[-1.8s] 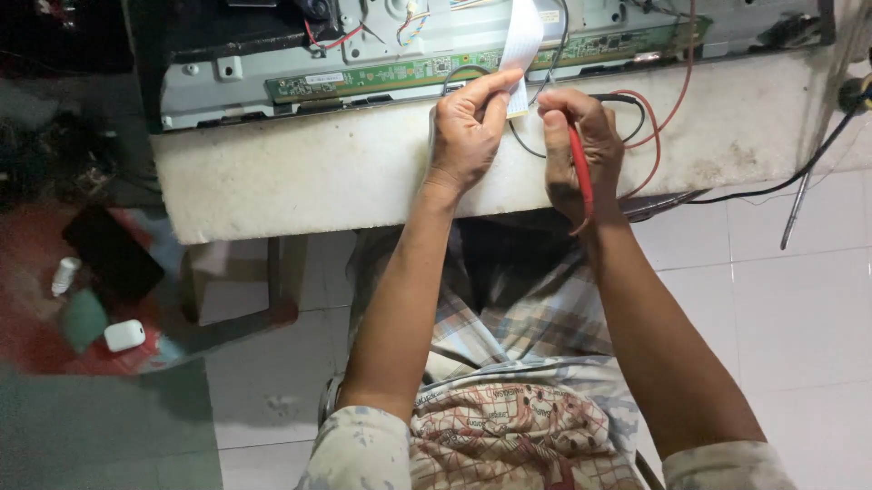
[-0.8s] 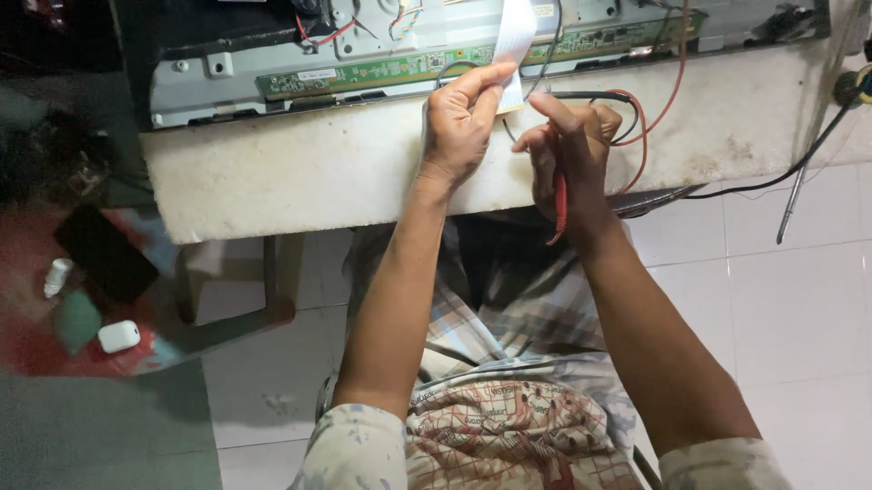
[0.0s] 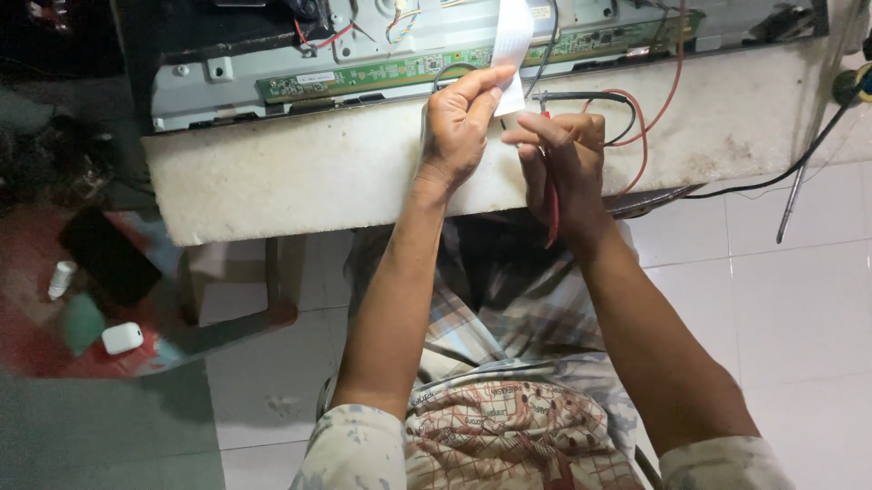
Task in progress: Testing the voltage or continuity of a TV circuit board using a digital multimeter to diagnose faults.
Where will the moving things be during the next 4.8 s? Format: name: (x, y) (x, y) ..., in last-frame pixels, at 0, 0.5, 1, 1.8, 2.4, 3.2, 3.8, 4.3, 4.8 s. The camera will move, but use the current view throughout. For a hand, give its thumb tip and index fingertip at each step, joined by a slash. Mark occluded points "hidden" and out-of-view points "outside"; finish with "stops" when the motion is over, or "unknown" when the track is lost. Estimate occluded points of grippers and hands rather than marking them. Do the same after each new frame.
white flat ribbon cable: (512, 33) (498, 6) outside outside stops
red multimeter probe: (552, 184) (588, 160) (584, 159) (579, 164) (604, 131) (619, 147) (643, 102) (612, 107) (613, 103)
black multimeter probe: (575, 95) (575, 95) (575, 95) (575, 95) (575, 95) (624, 112) (552, 48) (553, 54) (563, 61)
left hand: (496, 89)/(513, 71) (473, 80)/(493, 65) outside (416, 74)/(400, 49) (447, 146)/(439, 150) (574, 120)/(587, 100) (522, 75)/(519, 74) (515, 70)/(509, 77) (541, 73)/(538, 69)
right hand: (526, 146)/(520, 120) (579, 109)/(582, 86) (570, 115)/(572, 93) (559, 113)/(564, 93) (587, 117)/(593, 103) (579, 125)/(598, 111) (619, 72)/(597, 53) (582, 78)/(585, 72) (585, 73)/(589, 69)

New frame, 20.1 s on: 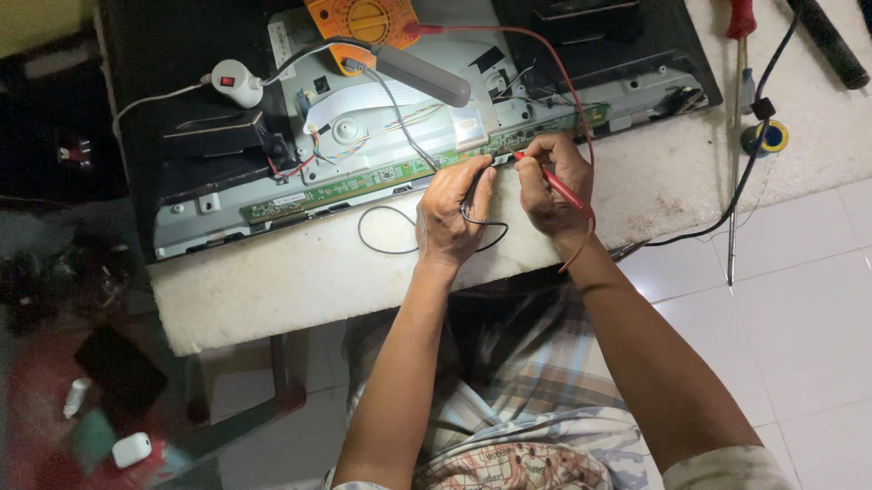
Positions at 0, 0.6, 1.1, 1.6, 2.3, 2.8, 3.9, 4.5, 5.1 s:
red multimeter probe: (555, 182) (554, 183) (553, 183) (554, 180) (571, 156) (563, 159) (553, 159) (548, 164) (546, 164)
black multimeter probe: (471, 189) (471, 190) (471, 190) (471, 190) (424, 202) (340, 197) (336, 194) stops
left hand: (490, 168)/(491, 159) (490, 170)/(491, 161) (490, 170)/(491, 162) (490, 170)/(491, 162) (441, 180)/(439, 176) (351, 171)/(348, 169) (348, 171)/(342, 171) (345, 171)/(339, 171) (341, 172)/(335, 171)
right hand: (523, 159)/(526, 157) (524, 158)/(526, 157) (524, 161)/(525, 158) (524, 156)/(526, 156) (558, 127)/(555, 106) (551, 131)/(556, 96) (534, 137)/(538, 98) (528, 143)/(534, 101) (525, 140)/(535, 96)

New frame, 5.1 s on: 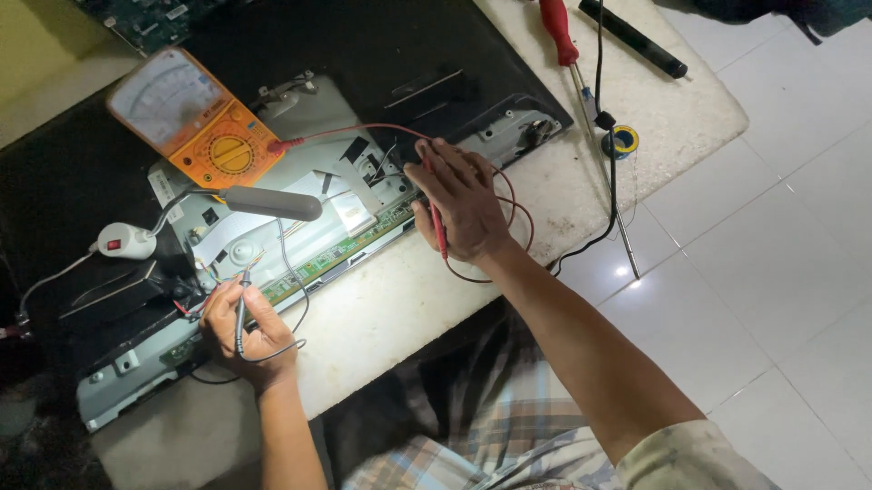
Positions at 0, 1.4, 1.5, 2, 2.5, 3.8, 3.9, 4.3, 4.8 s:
right hand: (413, 205)/(404, 168) (415, 202)/(401, 171) (414, 203)/(402, 166) (411, 205)/(401, 172) (413, 205)/(401, 172) (520, 150)/(521, 123) (527, 141)/(569, 95) (530, 139)/(554, 109) (560, 124)/(537, 120)

